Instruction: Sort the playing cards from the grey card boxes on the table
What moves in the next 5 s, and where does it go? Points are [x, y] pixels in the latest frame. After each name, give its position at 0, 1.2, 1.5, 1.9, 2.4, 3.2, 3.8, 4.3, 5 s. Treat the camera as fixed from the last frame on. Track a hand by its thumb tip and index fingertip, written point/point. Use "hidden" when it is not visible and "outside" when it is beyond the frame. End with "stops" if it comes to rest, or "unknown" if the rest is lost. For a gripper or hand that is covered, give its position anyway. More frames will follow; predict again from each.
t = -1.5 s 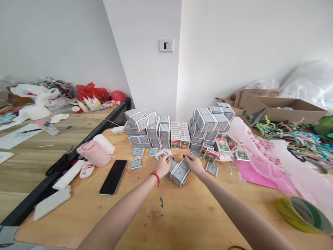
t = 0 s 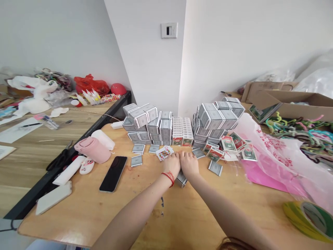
grey box assembly made of folded cards: [181, 174] [188, 170] [182, 170] [178, 168] [179, 162] [177, 164] [159, 161] [115, 151] [128, 123]
left hand: [176, 158]/[177, 157] [191, 190]/[190, 163] [172, 152]/[188, 161] [174, 155]/[177, 159] [173, 158]/[173, 152] [163, 171]/[161, 163] [150, 168]/[147, 168] [109, 163]/[111, 162] unknown

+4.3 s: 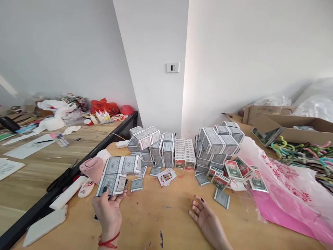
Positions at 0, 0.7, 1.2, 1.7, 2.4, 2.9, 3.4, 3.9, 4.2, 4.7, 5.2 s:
grey box assembly made of folded cards: [119, 174] [134, 145] [142, 130] stops
folded grey card square: [137, 185] [137, 185] [140, 181] [153, 189] [161, 182] [179, 200] [182, 177] [179, 173] [181, 177] stops
folded grey card square: [222, 199] [222, 199] [222, 199] [222, 199] [222, 199] [205, 199] [191, 180] [190, 175] stops
right hand: [202, 201]/[197, 198] [203, 201]/[198, 199] [201, 202]/[198, 199] [202, 202]/[198, 198] [208, 204]/[207, 200] [204, 213]/[201, 199] [196, 187]/[191, 178] [196, 187]/[193, 178] [199, 190]/[196, 183] [183, 187]/[180, 183] [191, 181]/[188, 178]

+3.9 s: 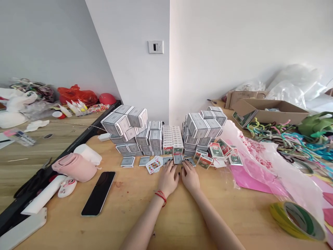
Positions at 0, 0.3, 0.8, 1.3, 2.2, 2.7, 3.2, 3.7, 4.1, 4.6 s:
small pile of playing cards: [155, 165] [155, 164] [158, 163] [157, 161] [172, 167] [173, 167] [173, 170] [166, 170] [155, 166] [155, 166]
left hand: [177, 175]/[178, 166] [163, 170]/[160, 160] [161, 166]/[155, 158] [159, 164]/[153, 163] [171, 168]/[169, 161] [169, 168]/[171, 162] [168, 165]/[168, 163] [162, 162]/[163, 161] [157, 160]/[157, 160] [165, 164]/[164, 164]
right hand: [184, 170]/[181, 162] [187, 173]/[184, 167] [173, 172]/[169, 169] [179, 165]/[176, 163] [176, 170]/[176, 162] [177, 168]/[178, 163] [180, 165]/[182, 166] [181, 164]/[182, 166] [185, 162]/[187, 163] [177, 166]/[178, 163]

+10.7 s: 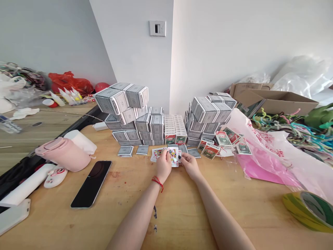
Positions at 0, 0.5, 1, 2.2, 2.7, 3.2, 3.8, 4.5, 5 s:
left hand: [169, 154]/[171, 156] [173, 157]/[173, 158] [173, 156]/[173, 157] [174, 157]/[175, 159] [169, 154]/[170, 155] [174, 156]/[174, 160] [170, 152]/[171, 157] [172, 153]/[171, 161] [180, 159]/[178, 159]
right hand: [179, 157]/[175, 154] [179, 157]/[177, 155] [180, 157]/[178, 155] [183, 153]/[181, 159] [178, 160]/[177, 154] [181, 155]/[180, 159] [182, 157]/[179, 157] [179, 158]/[180, 160] [179, 159]/[182, 162]

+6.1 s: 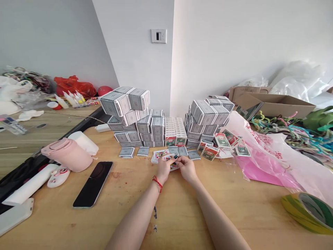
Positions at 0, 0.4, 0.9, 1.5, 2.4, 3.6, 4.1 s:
right hand: [176, 162]/[177, 165] [177, 162]/[179, 164] [181, 159]/[182, 153] [180, 158]/[181, 157] stops

